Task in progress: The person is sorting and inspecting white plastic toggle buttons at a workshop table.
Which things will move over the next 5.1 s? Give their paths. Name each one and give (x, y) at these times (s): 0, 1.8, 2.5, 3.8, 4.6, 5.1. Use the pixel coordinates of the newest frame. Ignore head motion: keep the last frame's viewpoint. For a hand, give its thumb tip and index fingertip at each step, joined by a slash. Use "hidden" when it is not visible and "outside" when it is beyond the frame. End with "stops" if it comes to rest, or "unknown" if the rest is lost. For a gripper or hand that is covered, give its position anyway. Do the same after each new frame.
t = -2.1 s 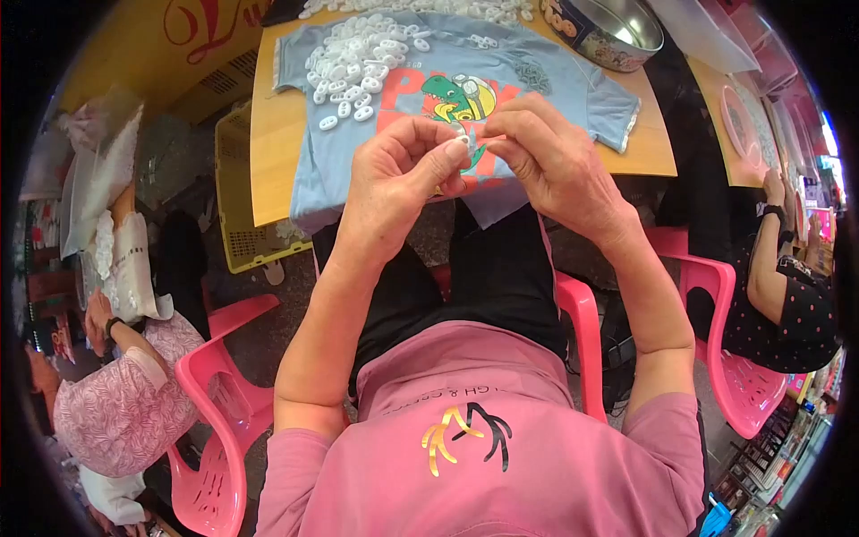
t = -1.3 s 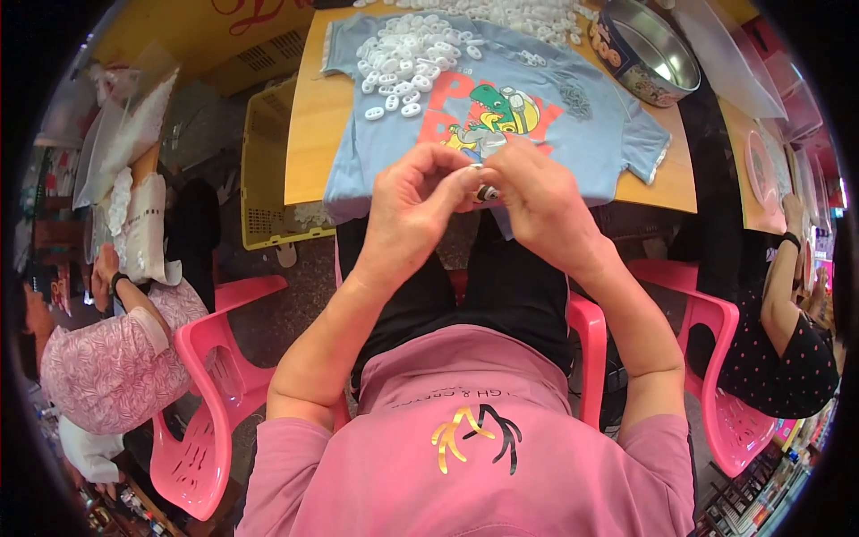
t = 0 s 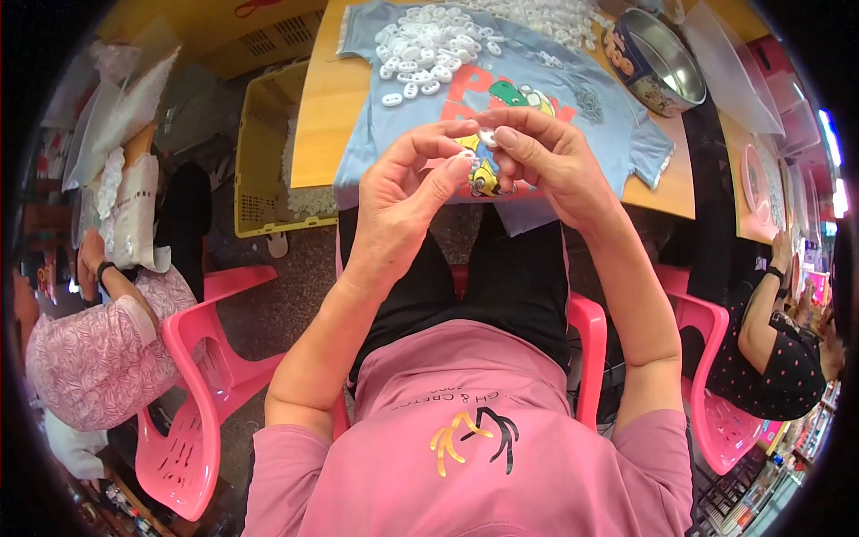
white toggle inner plunger: (467, 154) (520, 156) (523, 155) (517, 152) hidden hidden
white oval toggle shell: (489, 137) (541, 153) (532, 154) (525, 147) (510, 171) (497, 163)
left hand: (463, 164)/(466, 151) (513, 157)/(512, 157) (518, 160)/(515, 158) (514, 162)/(511, 159) (508, 180)/(529, 152) (498, 174)/(524, 164)
right hand: (503, 132)/(478, 120) (553, 160)/(547, 143) (541, 166)/(539, 147) (535, 160)/(533, 140) (534, 173)/(520, 115) (514, 173)/(520, 113)

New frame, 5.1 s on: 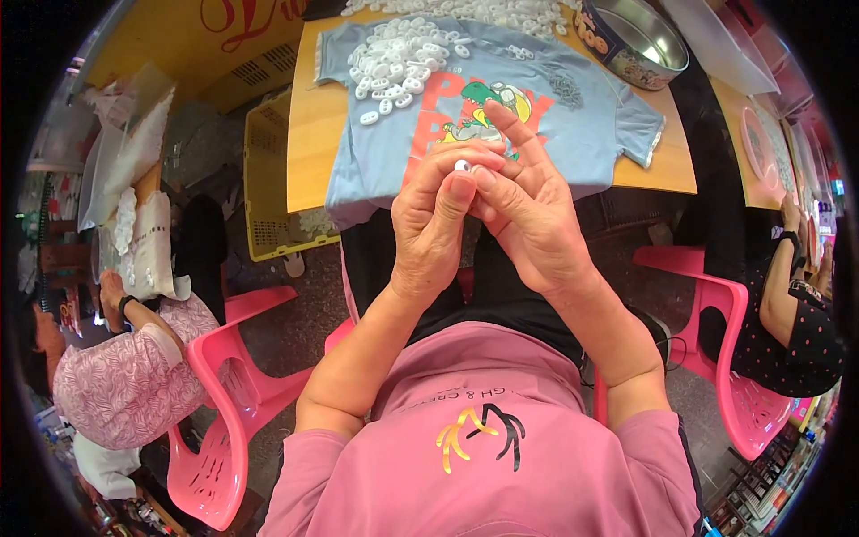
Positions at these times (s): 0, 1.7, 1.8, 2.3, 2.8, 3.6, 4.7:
white oval toggle shell: (462, 166) (490, 167) (494, 168) (492, 177) (485, 206) (468, 218) (309, 176)
left hand: (462, 178)/(493, 162) (467, 165)/(481, 183) (471, 169)/(487, 183) (494, 199)/(497, 150) (495, 230)/(488, 182) (497, 231)/(489, 192) (323, 172)/(323, 145)
right hand: (478, 174)/(487, 112) (507, 182)/(489, 142) (507, 184)/(488, 146) (517, 181)/(501, 117) (511, 198)/(482, 131) (488, 208)/(469, 140) (489, 202)/(467, 147)

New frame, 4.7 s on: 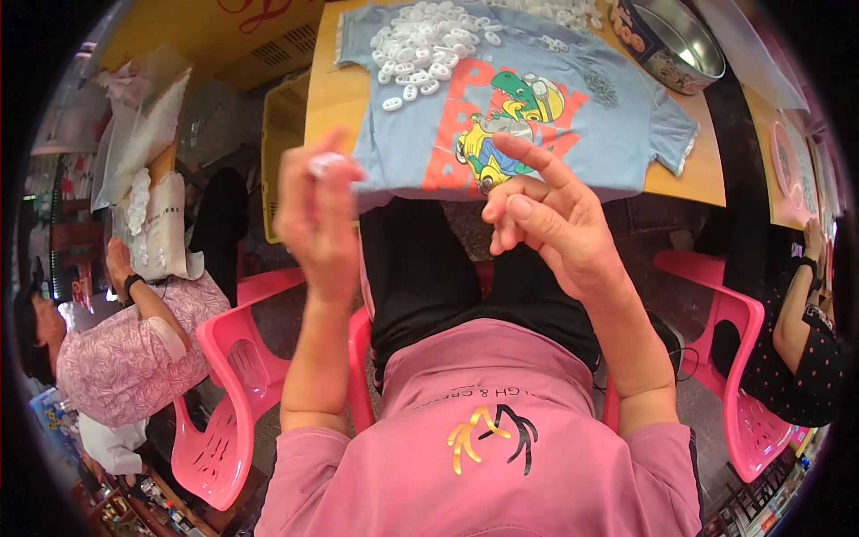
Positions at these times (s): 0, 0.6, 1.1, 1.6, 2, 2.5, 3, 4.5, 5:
white toggle inner plunger: hidden hidden hidden (548, 44) (537, 82) (531, 134) (538, 139) (535, 138) (550, 148)
left hand: (339, 161)/(339, 133) (341, 116)/(339, 104) (423, 112)/(422, 101) (478, 148)/(480, 129) (500, 123)/(502, 111) (520, 150)/(519, 130) (528, 147)/(529, 135) (531, 139)/(532, 134) (541, 152)/(544, 146)
right hand: (517, 204)/(494, 141) (535, 167)/(514, 143) (579, 88)/(568, 76) (560, 47)/(562, 40) (549, 73)/(536, 74) (544, 138)/(533, 130) (555, 146)/(547, 142) (611, 133)/(611, 125) (580, 160)/(570, 146)

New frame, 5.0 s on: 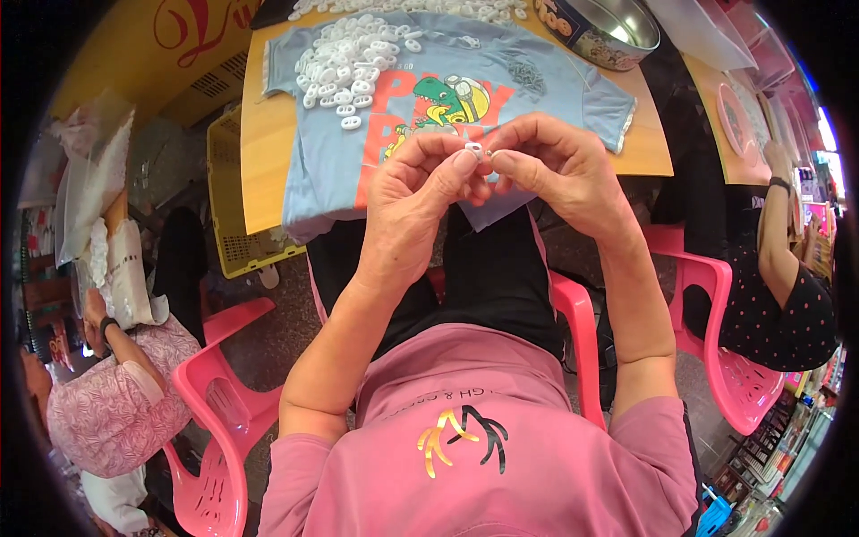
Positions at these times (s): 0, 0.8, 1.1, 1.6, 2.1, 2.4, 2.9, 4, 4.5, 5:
white toggle inner plunger: (474, 149) (471, 152) (464, 149) (475, 152) (475, 152) (471, 152) (470, 149) (444, 132) (412, 122) (424, 121)
white oval toggle shell: (412, 46) (412, 46) (412, 46) (412, 46) (412, 46) (412, 46) (412, 46) (412, 46) (414, 47) (459, 92)
left hand: (463, 154)/(468, 147) (460, 153)/(466, 141) (454, 151)/(460, 138) (466, 158)/(471, 148) (469, 157)/(473, 151) (466, 159)/(468, 153) (466, 152)/(469, 152) (446, 141)/(448, 142) (412, 127)/(413, 126) (417, 126)/(421, 126)
right hand: (505, 156)/(494, 144) (500, 145)/(492, 128) (495, 147)/(493, 137) (504, 147)/(490, 144) (501, 148)/(491, 144) (494, 153)/(484, 146) (507, 147)/(494, 136) (465, 135)/(469, 134) (417, 45)/(421, 32) (477, 91)/(460, 86)

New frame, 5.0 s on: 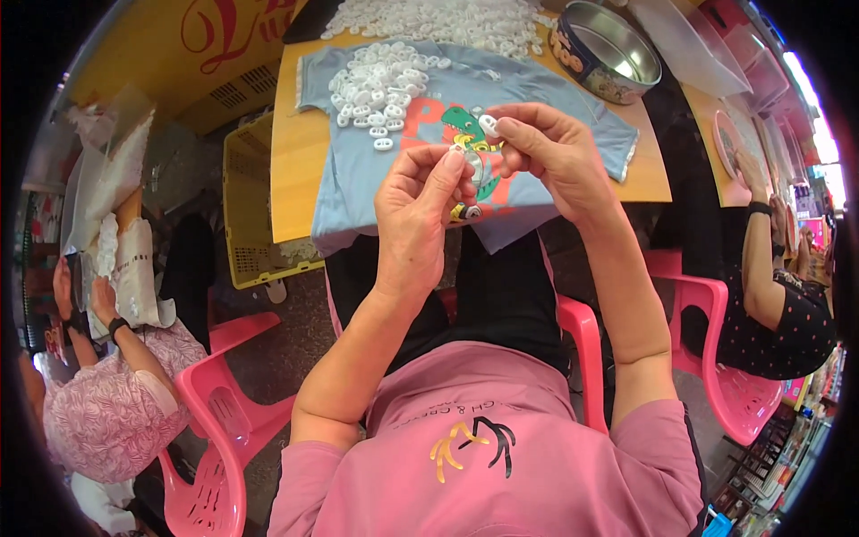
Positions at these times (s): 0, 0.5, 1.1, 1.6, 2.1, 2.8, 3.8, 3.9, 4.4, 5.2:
white toggle inner plunger: (458, 149) (488, 166) (483, 165) (485, 172) hidden hidden hidden hidden hidden hidden
white oval toggle shell: (489, 125) (513, 157) (501, 161) (490, 170) (502, 178) (425, 167) hidden hidden hidden hidden
left hand: (452, 154)/(454, 154) (484, 170)/(484, 169) (482, 170)/(483, 170) (484, 179)/(483, 177) (475, 170)/(490, 149) (423, 168)/(444, 147) (433, 147)/(425, 117) (453, 141)/(448, 112) (452, 137)/(452, 120) (457, 144)/(457, 125)
right hand: (505, 125)/(487, 119) (532, 153)/(512, 140) (517, 169)/(511, 144) (504, 178)/(500, 153) (523, 174)/(513, 126) (497, 190)/(483, 140) (702, 407)/(685, 439) (719, 388)/(704, 424) (527, 98)/(518, 88) (508, 94)/(513, 91)

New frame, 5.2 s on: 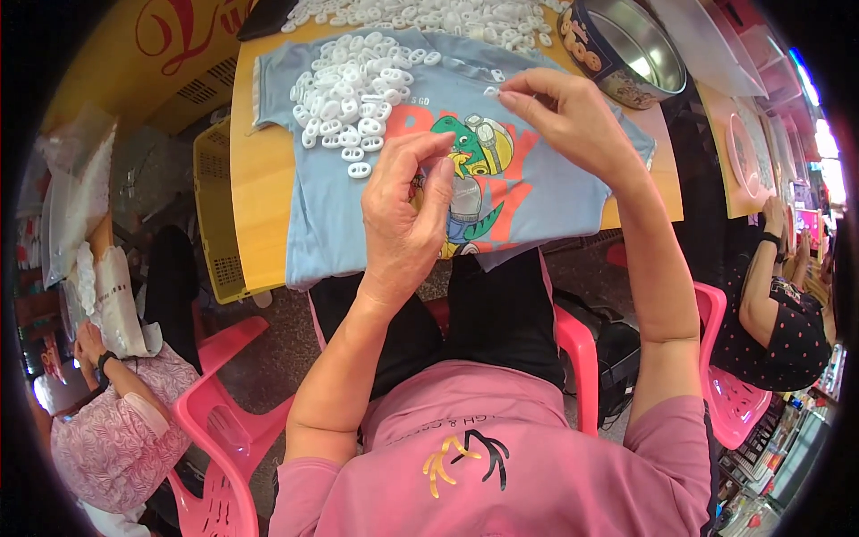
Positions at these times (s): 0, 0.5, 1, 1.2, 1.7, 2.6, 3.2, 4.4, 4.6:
white toggle inner plunger: (491, 91) (491, 157) (512, 200) (521, 209) (513, 198) (498, 189) stops
left hand: (448, 165)/(448, 141) (472, 166)/(472, 147) (508, 207)/(504, 197) (516, 213)/(512, 202) (511, 207)/(507, 192) (494, 193)/(495, 184) (498, 195)/(499, 185) stops
right hand: (511, 97)/(515, 90) (506, 162)/(500, 173) (524, 208)/(521, 201) (530, 216)/(522, 208) (558, 186)/(557, 177) (552, 160)/(552, 155) (521, 179)/(518, 168) (520, 186)/(510, 176) (517, 190)/(512, 180)

